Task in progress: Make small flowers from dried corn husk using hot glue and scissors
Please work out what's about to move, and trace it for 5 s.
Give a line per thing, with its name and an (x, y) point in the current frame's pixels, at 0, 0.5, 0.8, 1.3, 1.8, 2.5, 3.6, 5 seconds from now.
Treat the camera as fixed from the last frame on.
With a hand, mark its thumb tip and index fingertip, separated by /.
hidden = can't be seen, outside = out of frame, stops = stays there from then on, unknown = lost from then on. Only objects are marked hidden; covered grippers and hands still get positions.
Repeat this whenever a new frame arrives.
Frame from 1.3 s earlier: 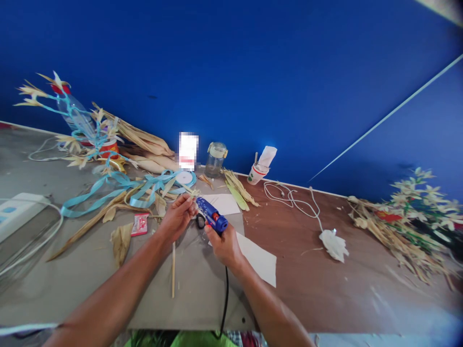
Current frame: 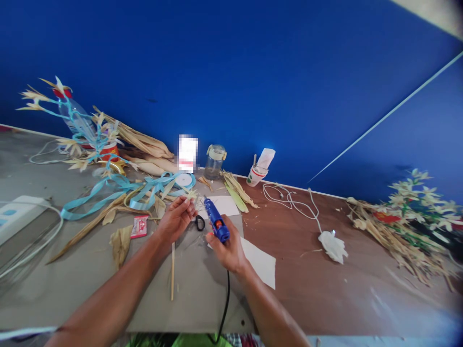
small corn husk flower: (192, 199) (195, 203) (197, 209) (198, 209) (200, 210) (199, 211) (201, 218) (204, 219)
left hand: (191, 202)/(187, 201) (194, 210)/(192, 203) (197, 212)/(195, 207) (198, 213)/(197, 211) (199, 214)/(198, 213) (199, 214)/(198, 214) (201, 219)/(202, 221) (203, 219)/(204, 223)
right hand: (209, 233)/(212, 228) (211, 233)/(217, 223) (211, 222)/(209, 210) (205, 224)/(201, 209) (207, 225)/(200, 212) (208, 225)/(201, 214) (213, 215)/(210, 222) (211, 219)/(211, 222)

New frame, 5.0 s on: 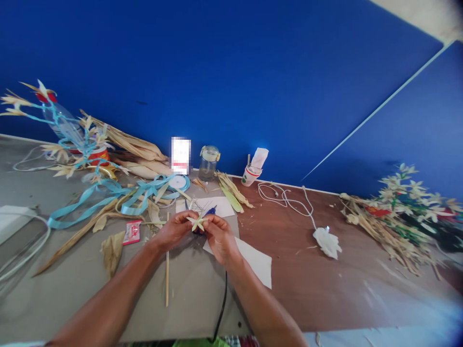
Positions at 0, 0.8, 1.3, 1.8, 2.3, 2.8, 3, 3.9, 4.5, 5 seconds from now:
small corn husk flower: (198, 223) (198, 222) (198, 222) (199, 226) (199, 226) (200, 228) (200, 228) (195, 210) (195, 209) (194, 213)
left hand: (196, 223)/(198, 226) (198, 222)/(198, 225) (196, 223)/(198, 227) (197, 226)/(198, 229) (198, 226)/(199, 229) (197, 227)/(199, 230) (198, 228)/(199, 230) (196, 213)/(192, 212) (193, 211)/(190, 208) (196, 216)/(194, 213)
right hand: (204, 222)/(205, 225) (202, 223)/(203, 226) (219, 215)/(209, 218) (205, 221)/(208, 224) (203, 222)/(206, 225) (209, 217)/(207, 220) (206, 218)/(209, 221) (204, 218)/(200, 223) (211, 214)/(204, 220) (201, 222)/(201, 213)

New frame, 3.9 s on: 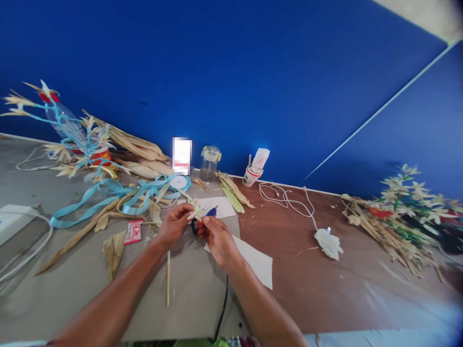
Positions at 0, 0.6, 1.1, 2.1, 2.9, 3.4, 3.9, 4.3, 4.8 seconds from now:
small corn husk flower: (196, 210) (196, 209) (195, 213) (198, 211) (199, 208) (232, 185) (198, 201) (193, 202) (197, 204)
left hand: (197, 213)/(194, 212) (195, 212)/(192, 208) (197, 216)/(195, 213) (199, 214)/(197, 213) (197, 215)/(197, 215) (180, 200)/(180, 204) (194, 213)/(196, 206) (190, 210)/(192, 209) (197, 215)/(197, 215)
right hand: (205, 218)/(202, 223) (213, 214)/(205, 220) (203, 222)/(202, 213) (204, 219)/(202, 215) (196, 212)/(196, 215) (226, 189)/(227, 190) (194, 204)/(196, 210) (196, 205)/(195, 200) (202, 202)/(205, 204)

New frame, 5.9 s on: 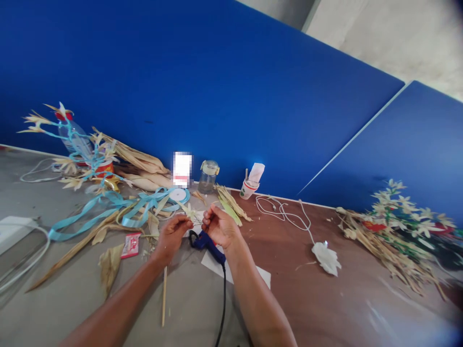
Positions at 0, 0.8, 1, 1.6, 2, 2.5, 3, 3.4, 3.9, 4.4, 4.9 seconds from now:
small corn husk flower: (190, 213) (185, 209) (188, 214) (200, 196) (190, 183) (187, 184) (187, 184) (187, 185) (196, 194) hidden hidden
left hand: (192, 222)/(189, 221) (185, 218)/(184, 216) (185, 218)/(185, 216) (190, 221)/(190, 222) (185, 218)/(187, 221) (185, 220)/(187, 227) (185, 220)/(187, 227) (185, 220)/(187, 227) (187, 220)/(188, 228) (181, 224)/(190, 216) (186, 228)/(190, 221)
right hand: (210, 206)/(211, 214) (198, 213)/(198, 212) (192, 220)/(191, 214) (197, 201)/(198, 206) (188, 185)/(187, 189) (185, 187)/(184, 190) (186, 188)/(184, 192) (185, 189)/(183, 191) (199, 199)/(197, 198) (186, 191)/(185, 191) (187, 188)/(186, 190)

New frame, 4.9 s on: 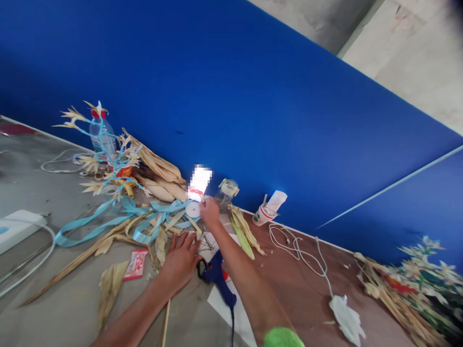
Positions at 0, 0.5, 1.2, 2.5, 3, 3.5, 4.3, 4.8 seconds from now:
small corn husk flower: hidden hidden (206, 216) hidden hidden (240, 195) (231, 201) (215, 258)
white ribbon spool: (193, 209) (185, 221) (186, 225) hidden (195, 209) stops
light blue ribbon: (155, 220) (155, 220) (155, 220) (155, 220) (158, 221) (216, 219) (201, 220) (194, 236)
left hand: (197, 252)/(201, 243) (188, 236)/(189, 220) (191, 236)/(181, 217) (191, 242)/(198, 236) unknown
right hand: (202, 203)/(200, 205) (195, 212)/(194, 214) (190, 228)/(194, 227) (164, 210)/(164, 211) (155, 236)/(157, 237) (235, 203)/(234, 204) (215, 208)/(218, 209) (207, 266)/(208, 266)

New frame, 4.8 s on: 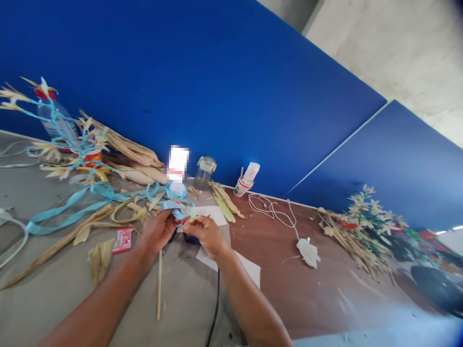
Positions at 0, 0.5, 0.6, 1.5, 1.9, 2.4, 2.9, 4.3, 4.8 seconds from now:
light blue ribbon: (177, 209) (180, 213) (180, 214) (193, 217) (196, 217) (195, 216) (195, 218) (190, 223) (190, 223)
left hand: (175, 206)/(176, 205) (183, 209)/(185, 211) (181, 209)/(183, 210) (180, 211)/(182, 200) (192, 217)/(192, 220) (194, 217)/(193, 223) (199, 221)/(195, 226) (191, 217)/(187, 221) (191, 215)/(185, 222)
right hand: (187, 224)/(189, 225) (193, 219)/(193, 220) (189, 224)/(190, 225) (207, 213)/(209, 214) (208, 210)/(209, 212) (198, 215)/(200, 217) (198, 219)/(200, 221) (192, 220)/(192, 224) (197, 216)/(195, 220)

